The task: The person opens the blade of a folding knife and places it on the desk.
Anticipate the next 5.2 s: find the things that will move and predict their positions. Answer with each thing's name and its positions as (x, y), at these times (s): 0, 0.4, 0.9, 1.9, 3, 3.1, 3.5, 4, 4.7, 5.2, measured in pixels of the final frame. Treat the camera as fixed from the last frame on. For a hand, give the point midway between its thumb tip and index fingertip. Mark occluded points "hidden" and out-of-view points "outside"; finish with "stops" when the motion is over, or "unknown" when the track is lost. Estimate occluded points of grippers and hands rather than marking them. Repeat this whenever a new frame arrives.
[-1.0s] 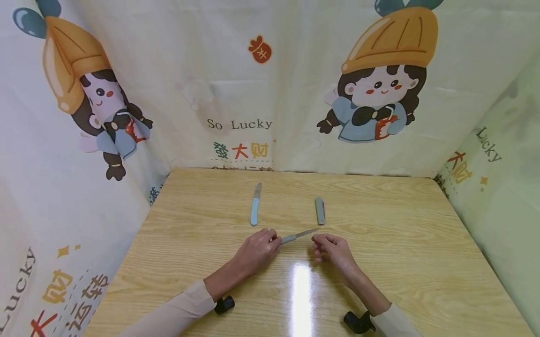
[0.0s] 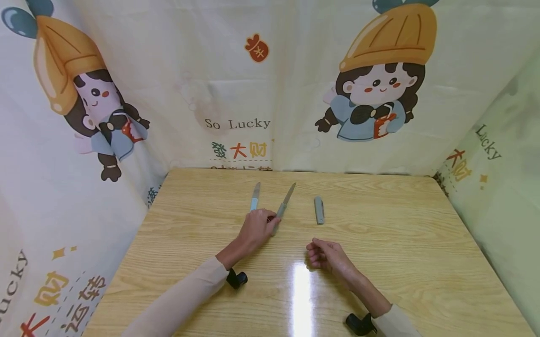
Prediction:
gray-green folding knife: (319, 210) (319, 210) (319, 210) (319, 210) (318, 210) (318, 210) (317, 211) (313, 218) (300, 230) (297, 233)
left hand: (280, 220) (279, 218) (278, 214) (275, 205) (289, 218) (290, 219) (293, 222) (294, 222) (296, 224) (297, 228)
right hand: (310, 248) (310, 249) (311, 247) (322, 231) (316, 212) (317, 211) (317, 211) (312, 219) (297, 231) (294, 233)

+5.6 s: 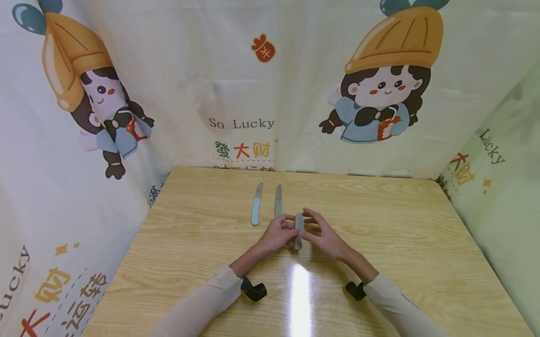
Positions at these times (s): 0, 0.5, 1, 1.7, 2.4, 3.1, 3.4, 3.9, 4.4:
gray-green folding knife: (299, 231) (300, 234) (300, 234) (301, 237) (305, 250) (305, 255) stops
left hand: (299, 227) (301, 229) (302, 230) (298, 233) (301, 246) (300, 255) (299, 256) (296, 258) (295, 257)
right hand: (302, 222) (304, 229) (305, 231) (307, 232) (307, 237) (303, 240) (305, 238) (307, 239) (311, 237)

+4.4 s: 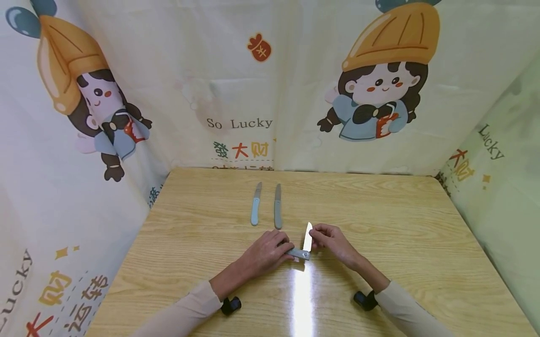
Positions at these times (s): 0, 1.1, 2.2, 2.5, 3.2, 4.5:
gray-green folding knife: (305, 254) (299, 240) (299, 233) (299, 234) (298, 235) (304, 217)
left hand: (294, 256) (284, 247) (287, 244) (289, 246) (296, 250) (288, 254)
right hand: (310, 236) (318, 237) (309, 234) (302, 237) (300, 238) (305, 216)

